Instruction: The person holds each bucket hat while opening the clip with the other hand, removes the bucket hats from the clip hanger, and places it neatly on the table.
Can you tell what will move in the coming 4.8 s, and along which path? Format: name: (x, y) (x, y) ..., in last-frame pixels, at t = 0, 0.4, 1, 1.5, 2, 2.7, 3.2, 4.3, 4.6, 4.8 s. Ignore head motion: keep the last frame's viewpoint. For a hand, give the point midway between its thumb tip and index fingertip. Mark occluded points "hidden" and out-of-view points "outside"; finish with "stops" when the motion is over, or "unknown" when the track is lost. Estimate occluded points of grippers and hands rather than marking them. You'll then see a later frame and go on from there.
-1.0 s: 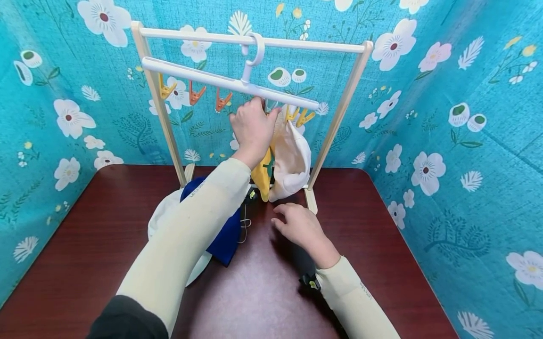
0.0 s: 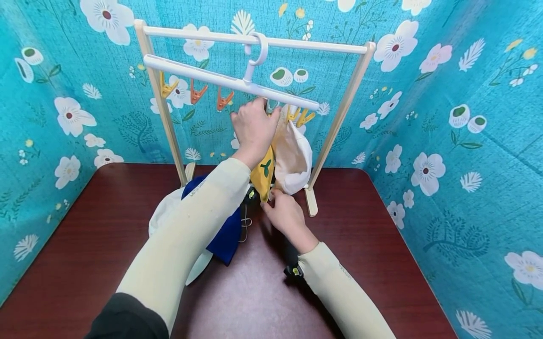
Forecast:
right hand: (270, 199) (266, 200) (267, 197) (275, 199) (281, 199) (285, 202) (287, 205) (290, 208) stops

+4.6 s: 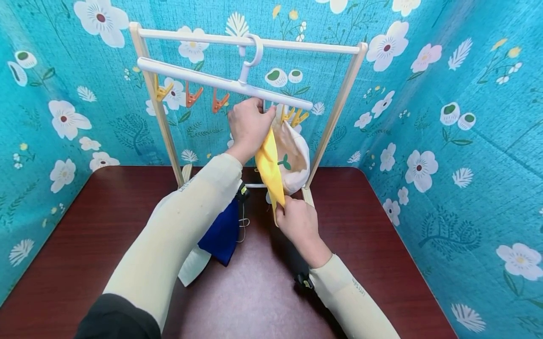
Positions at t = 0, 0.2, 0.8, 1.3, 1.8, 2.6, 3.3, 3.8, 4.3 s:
white clip hanger: (241, 87) (242, 87) (244, 87) (247, 88) (248, 87) stops
left hand: (274, 111) (275, 112) (277, 111) (278, 111) (280, 111) (280, 111) (283, 112) stops
right hand: (287, 208) (287, 209) (290, 211) (292, 213) (296, 214) stops

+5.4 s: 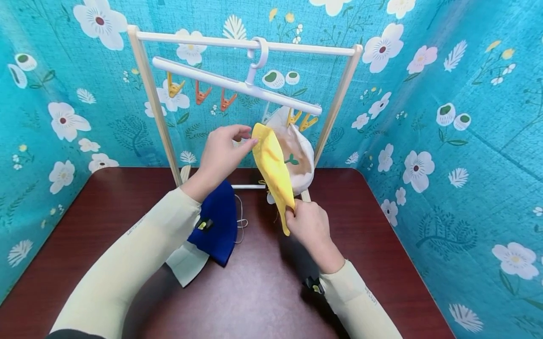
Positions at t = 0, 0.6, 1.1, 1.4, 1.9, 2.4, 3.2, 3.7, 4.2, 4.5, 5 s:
yellow bucket hat: (273, 169) (271, 170) (270, 168) (273, 165) (270, 165) (269, 168) (266, 166) (266, 168) (262, 169) (260, 172) (258, 172)
left hand: (260, 134) (247, 152) (233, 172) (225, 177) (212, 189) (212, 195) (206, 199) (206, 203) (204, 205) (207, 209) (210, 213)
right hand: (297, 214) (296, 212) (293, 211) (296, 210) (294, 210) (294, 211) (291, 208) (291, 209) (287, 209) stops

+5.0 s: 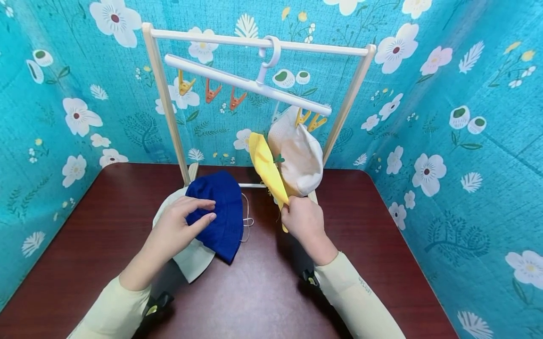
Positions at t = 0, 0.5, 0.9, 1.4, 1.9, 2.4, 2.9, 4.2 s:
yellow bucket hat: (266, 171) (263, 173) (260, 174) (257, 176) (255, 178) (249, 182) (249, 187) (245, 194)
left hand: (218, 211) (213, 208) (211, 208) (209, 207) stops
right hand: (294, 212) (289, 210) (286, 208) (284, 209) (279, 211) (273, 217) (270, 221) (255, 232)

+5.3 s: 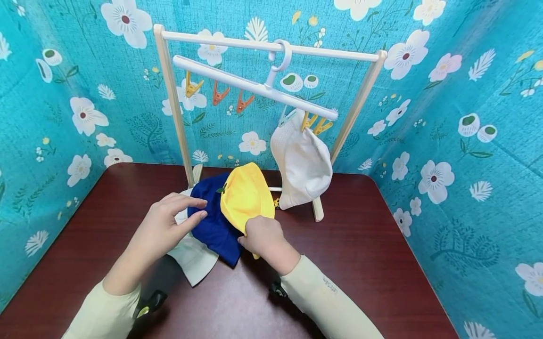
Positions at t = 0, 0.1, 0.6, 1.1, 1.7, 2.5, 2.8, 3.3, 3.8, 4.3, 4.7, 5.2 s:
yellow bucket hat: (248, 200) (247, 199) (247, 202) (248, 204) (248, 206) (261, 212) stops
left hand: (210, 209) (210, 209) (210, 210) (211, 211) (209, 211) (212, 212) (214, 214) (220, 216) (229, 211) (247, 197) (266, 183) (291, 166)
right hand: (250, 243) (251, 243) (251, 248) (254, 247) (265, 246) (293, 228) (295, 227) (301, 224) (304, 222) (309, 219) (314, 216) (319, 212)

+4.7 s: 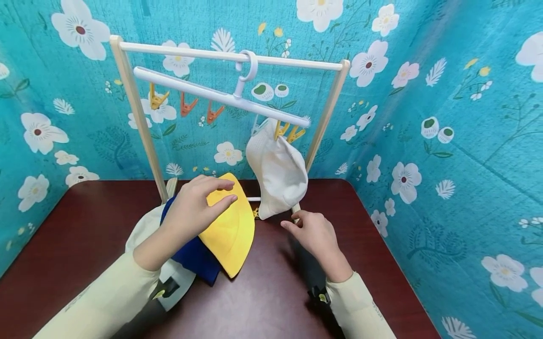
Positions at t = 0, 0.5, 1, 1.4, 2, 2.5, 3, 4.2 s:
left hand: (239, 194) (263, 174) (283, 153) (290, 142) (291, 137) (290, 133) (287, 132) (292, 125)

